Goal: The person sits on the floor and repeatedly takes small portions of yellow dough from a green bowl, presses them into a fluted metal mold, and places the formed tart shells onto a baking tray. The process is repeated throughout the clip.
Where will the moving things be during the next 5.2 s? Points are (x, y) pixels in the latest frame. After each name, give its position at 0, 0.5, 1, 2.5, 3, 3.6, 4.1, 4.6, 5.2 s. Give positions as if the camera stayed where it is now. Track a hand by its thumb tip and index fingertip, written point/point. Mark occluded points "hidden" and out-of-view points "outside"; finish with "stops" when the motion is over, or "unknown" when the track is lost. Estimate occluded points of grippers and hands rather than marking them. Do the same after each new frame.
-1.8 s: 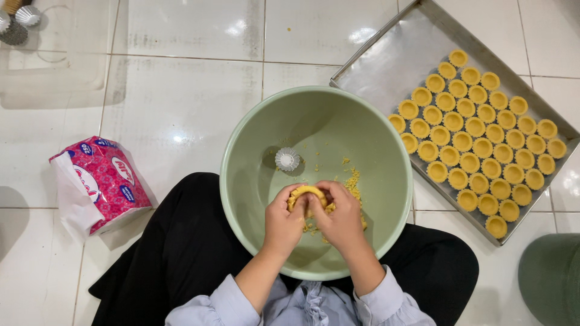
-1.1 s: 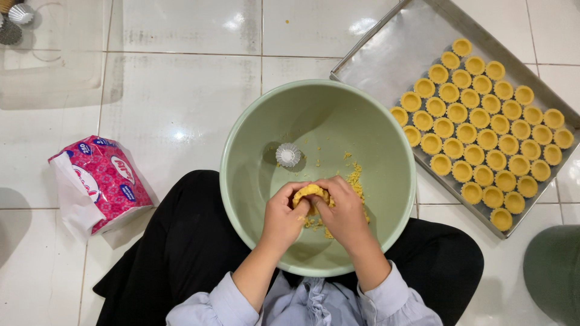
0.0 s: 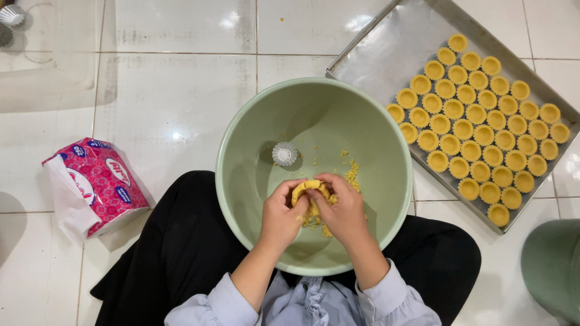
fluted mold lined with yellow dough: (310, 192) (311, 199) (304, 201) (308, 203) (306, 202) (311, 199) (307, 198) (298, 201) (303, 204)
left hand: (306, 203)/(307, 186) (311, 206)/(317, 191) (310, 204)/(307, 195) (309, 201)/(307, 191) (315, 203)/(309, 194) (316, 208)/(320, 197) (317, 207)/(316, 197) (310, 202)/(308, 194) (313, 209)/(308, 195)
right hand: (310, 194)/(317, 183) (310, 204)/(316, 195) (310, 240)/(323, 180) (316, 229)/(329, 171) (311, 236)/(321, 176) (295, 278)/(291, 221) (298, 263)/(296, 213) (303, 249)/(301, 202) (304, 249)/(312, 195)

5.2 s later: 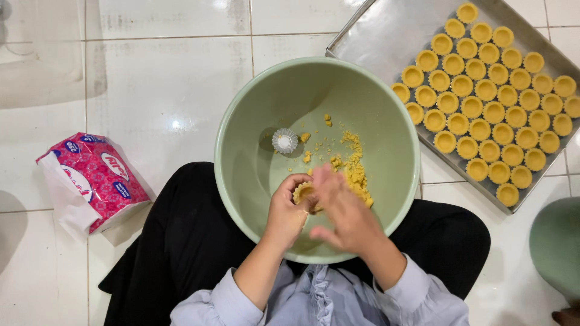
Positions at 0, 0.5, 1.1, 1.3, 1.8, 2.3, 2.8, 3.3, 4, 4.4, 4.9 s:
fluted mold lined with yellow dough: (305, 194) (303, 191) (303, 188) (303, 190) (319, 193) (323, 193) (324, 192) (322, 191) (323, 198) (322, 198) (324, 203)
left hand: (317, 199)/(311, 185) (315, 199)/(317, 185) (313, 195)/(306, 183) (308, 193)/(306, 182) (321, 203)/(312, 188) (318, 206)/(318, 179) (315, 203)/(323, 179) (317, 207)/(317, 177) (319, 210)/(326, 181) (322, 197)/(301, 166) (306, 187)/(321, 169)
right hand: (309, 241)/(315, 185) (305, 250)/(314, 194) (297, 259)/(292, 211) (293, 278)/(280, 231) (320, 202)/(327, 165) (325, 194)/(328, 188) (321, 196)/(324, 186) (325, 188)/(329, 183) (320, 203)/(325, 193) (309, 214)/(324, 173) (362, 190)/(338, 150)

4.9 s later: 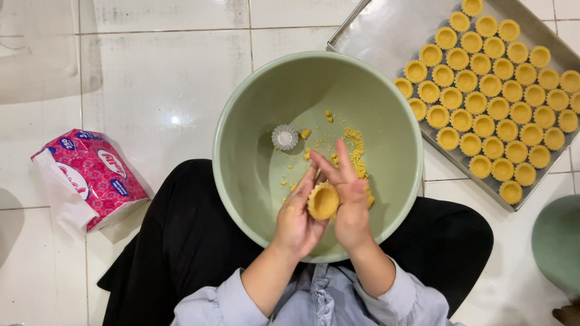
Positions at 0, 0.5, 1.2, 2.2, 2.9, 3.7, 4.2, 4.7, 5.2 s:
fluted mold lined with yellow dough: (324, 201) (326, 207) (325, 209) (331, 208) (323, 206) (309, 205) (309, 203) (310, 194) (320, 192)
left hand: (305, 184)/(321, 166) (303, 182)/(325, 168) (314, 196)/(327, 171) (306, 185)/(327, 175) (308, 180)/(330, 171) (276, 181)/(321, 189) (274, 178)/(326, 188) (292, 179)/(304, 171) (314, 199)/(316, 174)
right hand: (364, 189)/(338, 147) (373, 241)/(364, 153) (346, 224)/(319, 160) (390, 213)/(339, 161) (351, 219)/(311, 162) (306, 201)/(309, 187) (308, 199)/(315, 172) (312, 193)/(317, 184) (321, 189)/(322, 182)

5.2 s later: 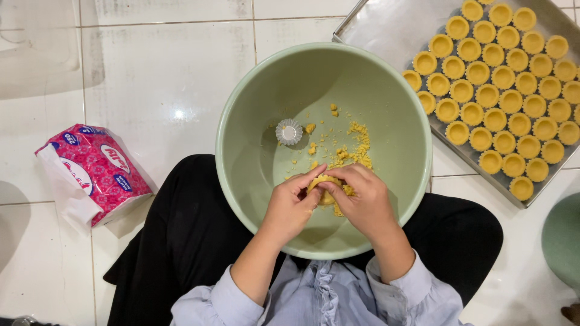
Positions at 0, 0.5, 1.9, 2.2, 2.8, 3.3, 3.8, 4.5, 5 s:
fluted mold lined with yellow dough: (324, 189) (316, 190) (331, 179) (476, 50) (391, 61) (390, 67) stops
portion of yellow dough: hidden hidden hidden (348, 184) (348, 184) (348, 184) (348, 184) (327, 202) (299, 214)
left hand: (319, 196)/(321, 171) (317, 187)/(318, 168) (287, 166)/(296, 160) (243, 170)/(239, 164) (251, 165)/(248, 157) (256, 165)/(254, 158) (259, 169)/(257, 162) (255, 172)/(247, 164) (252, 168)/(248, 162)
right hand: (326, 186)/(327, 180) (325, 201)/(329, 176) (327, 203)/(318, 161) (455, 66)/(496, 23) (383, 73)/(386, 48) (410, 77)/(400, 59) (327, 131)/(309, 112) (320, 200)/(317, 181) (293, 232)/(288, 217)

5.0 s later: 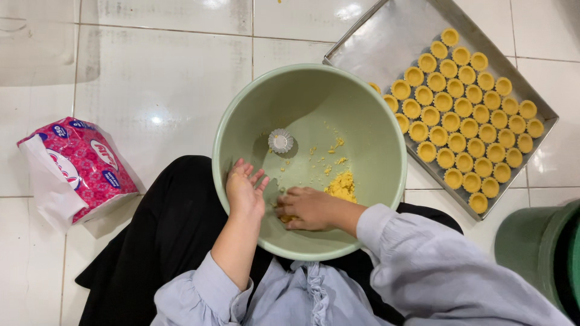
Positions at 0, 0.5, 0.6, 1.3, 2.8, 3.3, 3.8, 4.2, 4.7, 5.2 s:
fluted metal tart mold: (281, 141) (281, 141) (281, 141) (281, 141) (281, 141) (281, 141) (279, 141) (291, 150) (306, 187) (302, 187)
portion of yellow dough: (288, 216) (323, 227) (322, 226) (285, 194) (314, 207) (311, 205) (313, 198) (315, 193) (317, 187) (305, 185)
left hand: (248, 169)/(243, 164) (251, 170)/(247, 163) (256, 169)/(254, 161) (268, 160)/(276, 161) (314, 188)/(327, 185) (295, 183)/(333, 189) (252, 177)/(252, 169) (264, 176)/(262, 166) (298, 185)/(308, 174) (303, 195)/(308, 177)
right hand: (284, 231)/(278, 218) (317, 241)/(315, 234) (314, 243)/(312, 237) (302, 190)/(308, 167) (324, 181)/(330, 151) (311, 205)/(320, 168) (286, 135)/(299, 135) (297, 154)/(294, 138) (315, 199)/(321, 179) (311, 195)/(316, 168)

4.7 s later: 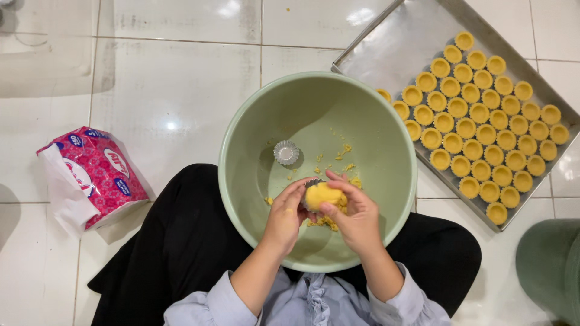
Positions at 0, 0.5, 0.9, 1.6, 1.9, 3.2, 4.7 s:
fluted metal tart mold: (314, 196) (313, 194) (318, 196) (320, 199) (318, 195) (326, 195) (312, 192)
portion of yellow dough: (324, 197) (312, 194) (317, 194) (320, 196) (317, 192) (326, 192) (311, 190)
left hand: (304, 194)/(316, 183) (310, 204)/(315, 187) (311, 203)/(313, 190) (313, 206)/(315, 190) (311, 201)/(307, 182) (319, 203)/(320, 186) (319, 196)/(317, 187)
right hand: (321, 209)/(328, 189) (317, 205)/(323, 178) (322, 200)/(321, 190) (321, 198)/(323, 187) (322, 196)/(326, 189) (325, 193)/(333, 188) (319, 270)/(318, 203)

